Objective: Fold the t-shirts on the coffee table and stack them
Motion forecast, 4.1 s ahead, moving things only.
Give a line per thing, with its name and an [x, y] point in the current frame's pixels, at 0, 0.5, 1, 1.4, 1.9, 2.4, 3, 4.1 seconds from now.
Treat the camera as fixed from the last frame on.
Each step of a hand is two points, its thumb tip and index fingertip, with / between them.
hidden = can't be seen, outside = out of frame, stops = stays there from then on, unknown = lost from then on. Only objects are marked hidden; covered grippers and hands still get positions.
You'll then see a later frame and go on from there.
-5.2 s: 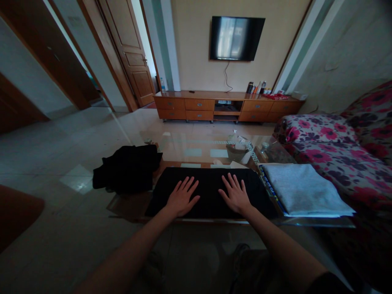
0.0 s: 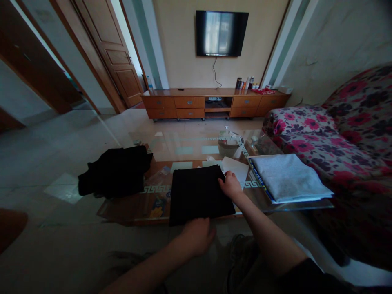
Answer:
plain black t-shirt: [199, 194] [200, 194] [201, 191] [205, 195] [214, 205] [215, 206] [210, 209] [201, 200]
left hand: [219, 240]/[219, 229] [180, 185]/[176, 181] [181, 180]/[181, 174] [181, 179]/[179, 167] [181, 201]/[183, 196] [185, 205]/[174, 205] [178, 202]/[166, 203] [165, 173]/[170, 168]
right hand: [220, 179]/[225, 175] [217, 182]/[217, 182] [219, 175]/[217, 169] [223, 175]/[220, 173] [224, 181]/[222, 177] [226, 182]/[219, 169] [225, 188]/[222, 183] [228, 175]/[225, 173]

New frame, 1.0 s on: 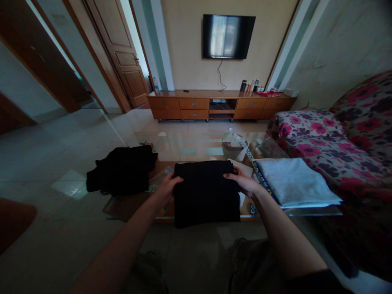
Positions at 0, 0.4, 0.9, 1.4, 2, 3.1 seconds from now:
plain black t-shirt: [206, 193] [211, 196] [220, 207] [221, 208] [215, 211] [208, 201]
left hand: [186, 180]/[186, 174] [188, 180]/[185, 167] [187, 202]/[188, 197] [190, 205]/[180, 206] [184, 203]/[172, 202] [173, 173]/[176, 169]
right hand: [224, 177]/[223, 171] [229, 177]/[226, 175] [231, 183]/[228, 179] [232, 184]/[225, 171] [231, 190]/[228, 185] [234, 178]/[232, 175]

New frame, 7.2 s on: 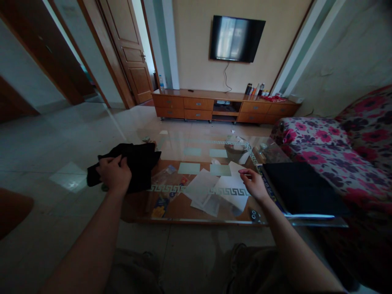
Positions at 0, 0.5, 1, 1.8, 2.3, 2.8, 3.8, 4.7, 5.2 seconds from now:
black t-shirt with red print: [129, 165] [168, 171] [216, 178] [206, 190] [223, 202] [219, 210] [205, 213] [199, 259] hidden

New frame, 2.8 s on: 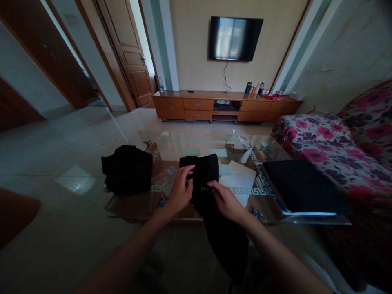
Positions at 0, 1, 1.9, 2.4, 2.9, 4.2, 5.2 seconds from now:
black t-shirt with red print: [216, 208] [203, 211] [193, 257] hidden hidden [208, 181] [204, 184]
left hand: [192, 180]/[197, 167] [178, 190]/[183, 177] [147, 211]/[143, 208] outside/[24, 152] outside [151, 129]/[150, 127] [183, 151]/[181, 151]
right hand: [214, 192]/[205, 189] [237, 195]/[233, 192] [254, 211]/[252, 206] outside/[383, 143] outside/[372, 171] [275, 134]/[278, 136] [228, 152]/[230, 151]

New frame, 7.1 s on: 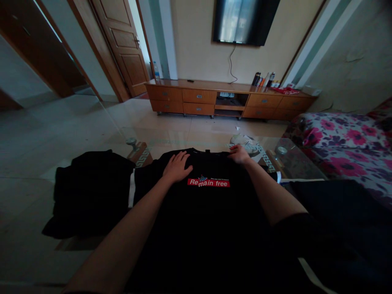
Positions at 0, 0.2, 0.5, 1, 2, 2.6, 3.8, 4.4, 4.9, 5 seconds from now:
black t-shirt with red print: [207, 214] [207, 213] [207, 213] [207, 214] [211, 234] [210, 226] [211, 231] [214, 229] stops
left hand: [191, 166]/[190, 155] [191, 166]/[190, 154] [192, 166]/[189, 154] [187, 162]/[186, 155] [151, 201]/[151, 192] [148, 194]/[135, 183] [138, 205]/[144, 176] [154, 228]/[164, 194] [136, 231]/[158, 200] [135, 234]/[155, 200]
right hand: [229, 157]/[230, 150] [229, 154]/[235, 146] [221, 156]/[223, 152] [220, 157]/[224, 151] [246, 217]/[255, 201] [232, 224]/[232, 206] stops

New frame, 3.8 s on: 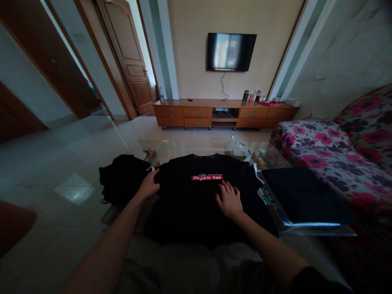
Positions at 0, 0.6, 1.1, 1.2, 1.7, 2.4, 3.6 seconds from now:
left hand: [159, 184]/[161, 167] [168, 200]/[174, 180] [157, 204]/[170, 185] [156, 205]/[168, 186] [180, 188]/[182, 179] unknown
right hand: [218, 195]/[219, 186] [218, 195]/[219, 186] [218, 195]/[219, 186] [217, 195]/[219, 186] [248, 178]/[249, 176] [255, 181]/[258, 177] [240, 181]/[236, 178]

